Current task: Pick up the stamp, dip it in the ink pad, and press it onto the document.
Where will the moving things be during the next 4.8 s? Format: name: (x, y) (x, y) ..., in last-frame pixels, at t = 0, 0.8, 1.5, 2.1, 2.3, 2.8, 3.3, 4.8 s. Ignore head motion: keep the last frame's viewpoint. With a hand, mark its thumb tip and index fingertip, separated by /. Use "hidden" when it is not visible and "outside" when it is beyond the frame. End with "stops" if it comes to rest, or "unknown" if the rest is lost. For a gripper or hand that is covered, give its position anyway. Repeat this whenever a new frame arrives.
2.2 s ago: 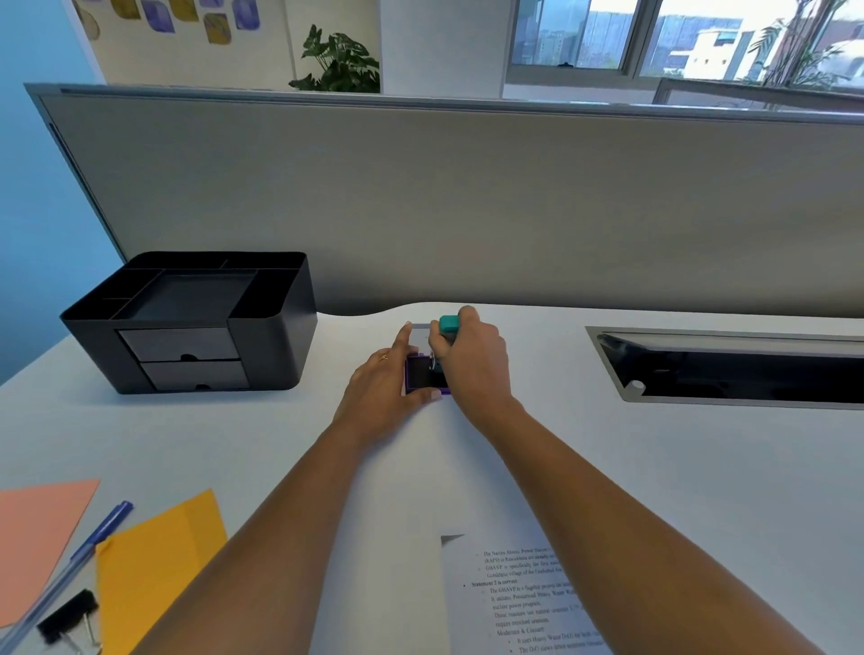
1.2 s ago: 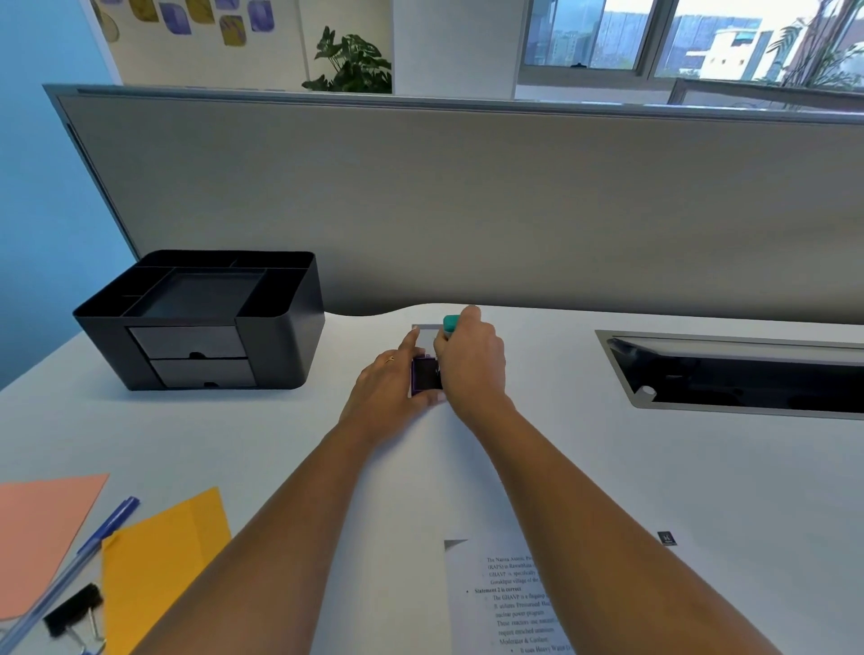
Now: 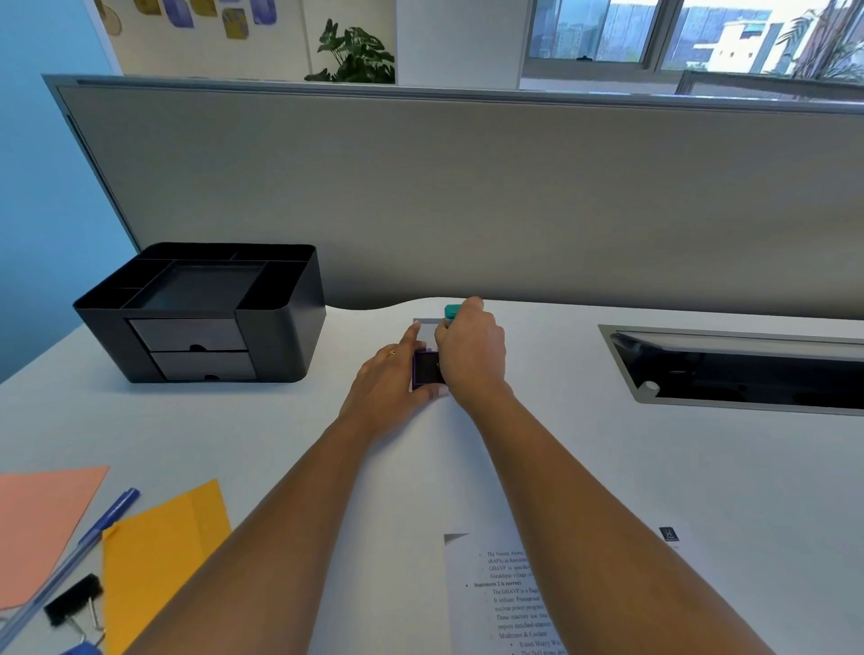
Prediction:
teal-handled rubber stamp: (451, 330) (452, 339) (456, 338) (457, 333) (444, 334) (456, 333) (516, 375) hidden
left hand: (450, 380)/(418, 316) (446, 379)/(418, 316) (451, 378)/(419, 317) (448, 379)/(418, 318) (444, 375)/(418, 319) (449, 379)/(410, 318) (433, 445)/(403, 384) outside
right hand: (446, 316)/(461, 311) (446, 327)/(459, 322) (448, 324)/(463, 320) (452, 317)/(466, 317) (438, 328)/(458, 313) (448, 319)/(468, 316) (511, 348)/(529, 347) unknown

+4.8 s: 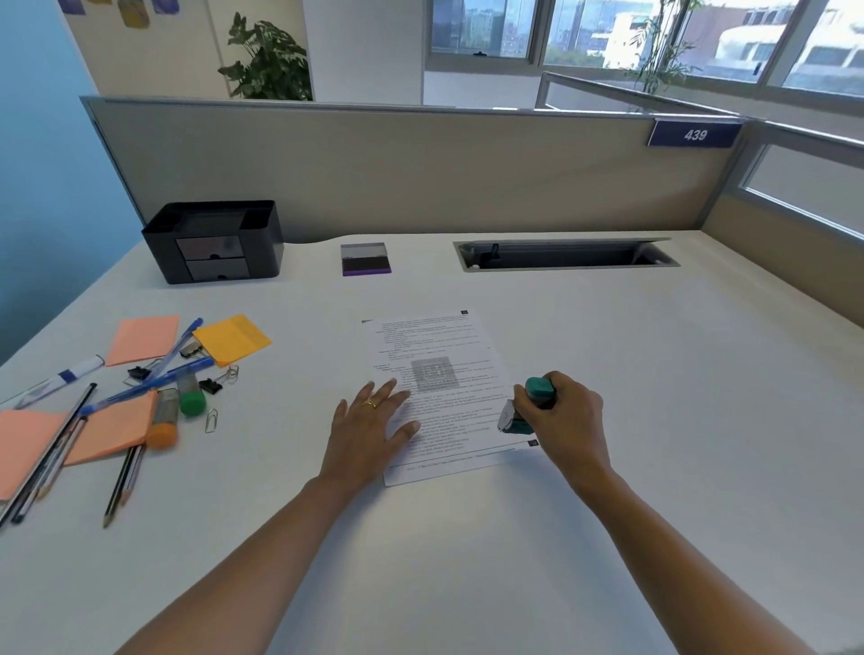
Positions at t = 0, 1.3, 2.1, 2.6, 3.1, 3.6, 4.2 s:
right hand: (521, 385)/(536, 404) (525, 393)/(540, 409) (508, 400)/(524, 414) stops

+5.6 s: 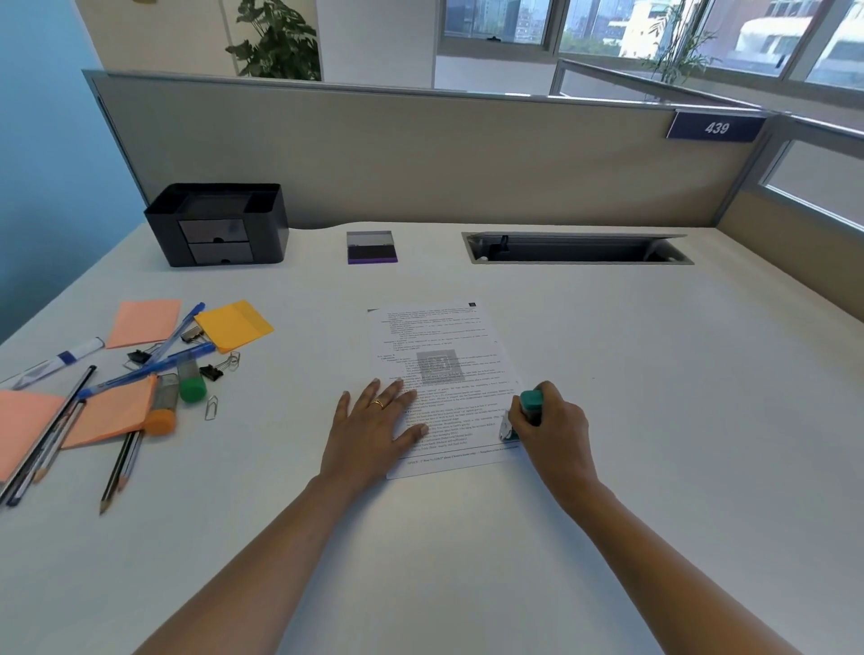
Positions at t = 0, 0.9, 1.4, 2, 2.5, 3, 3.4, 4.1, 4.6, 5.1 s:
teal-handled rubber stamp: (522, 415) (530, 400) (510, 356) (431, 262) (418, 249) stops
left hand: (433, 426)/(414, 383) (424, 427)/(414, 381) (419, 416)/(405, 372) (374, 314)/(364, 297) (349, 249)/(343, 250) (349, 237)/(341, 238) (344, 235)/(349, 237) (343, 213)/(348, 216) (353, 236)/(362, 233) (375, 261)/(360, 241)
right hand: (514, 402)/(529, 409) (527, 379)/(538, 396) (509, 336)/(522, 354) (427, 248)/(435, 257) (417, 250)/(426, 249) (409, 247)/(419, 245) stops

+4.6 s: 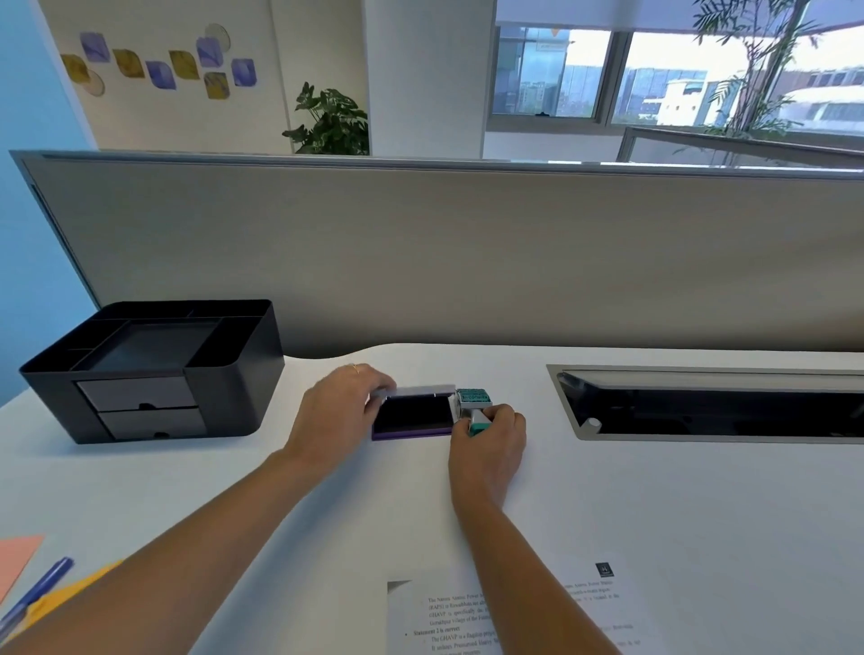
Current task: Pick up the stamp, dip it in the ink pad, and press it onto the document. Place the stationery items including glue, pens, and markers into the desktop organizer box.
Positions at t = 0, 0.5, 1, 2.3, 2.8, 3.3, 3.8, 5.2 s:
teal-handled rubber stamp: (475, 409) (474, 408) (473, 408) (435, 397) stops
left hand: (374, 390)/(389, 385) (408, 443)/(386, 391) (392, 428)/(381, 387) (390, 426)/(382, 384) (388, 420)/(373, 384) (387, 418)/(372, 382) (381, 414)/(369, 381) outside
right hand: (469, 416)/(484, 410) (469, 416)/(483, 411) (467, 419)/(477, 408) (434, 400)/(445, 394) (474, 398)/(458, 408) (465, 398)/(452, 405) (471, 402)/(457, 409) outside

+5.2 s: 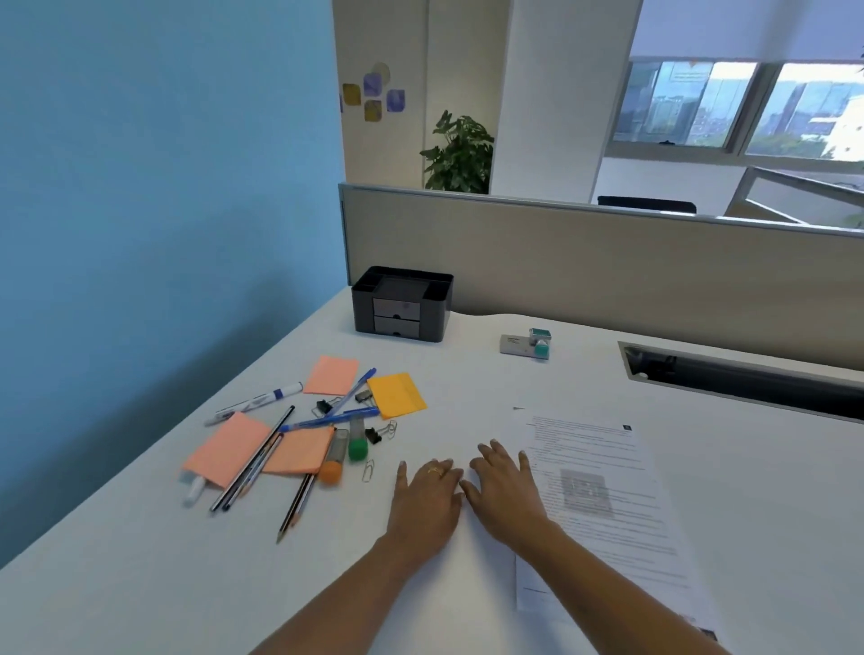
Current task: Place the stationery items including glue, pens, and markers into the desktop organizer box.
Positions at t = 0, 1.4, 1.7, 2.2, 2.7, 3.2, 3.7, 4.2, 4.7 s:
glue bottle with green cap: (358, 439) (358, 439) (358, 439) (358, 432) (379, 397) (423, 293) (440, 293) (442, 300) hidden
glue bottle with orange cap: (333, 458) (333, 458) (333, 458) (335, 469) (328, 406) (382, 327) (397, 322) (422, 267) (433, 287)
left hand: (455, 481)/(459, 456) (313, 461)/(332, 445) (318, 490)/(347, 469) (314, 520)/(339, 491) (332, 411)/(344, 385) (383, 322)/(389, 308) (399, 317)/(403, 303) (422, 254)/(421, 252) (435, 280)/(432, 279)
right hand: (465, 472)/(470, 453) (390, 462)/(391, 477) (349, 439)/(361, 436) (354, 436)/(366, 433) (382, 391)/(391, 385) (425, 285)/(427, 271) (434, 290)/(440, 283) (447, 289)/(439, 287) (448, 290)/(443, 290)

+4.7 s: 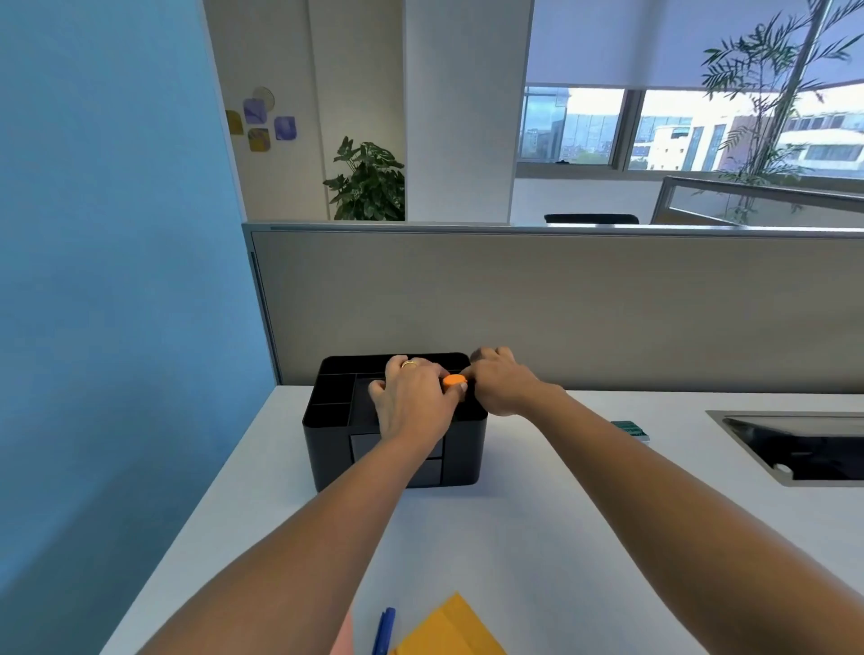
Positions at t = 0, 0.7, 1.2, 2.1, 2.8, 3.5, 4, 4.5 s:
glue bottle with orange cap: (454, 388) (453, 404) (452, 415) hidden hidden hidden hidden hidden
left hand: (460, 377)/(447, 372) (454, 391)/(441, 389) (432, 375)/(435, 374) outside/(351, 632) outside outside outside outside
right hand: (472, 383)/(457, 380) (482, 382)/(456, 381) (487, 386)/(461, 377) outside outside unknown

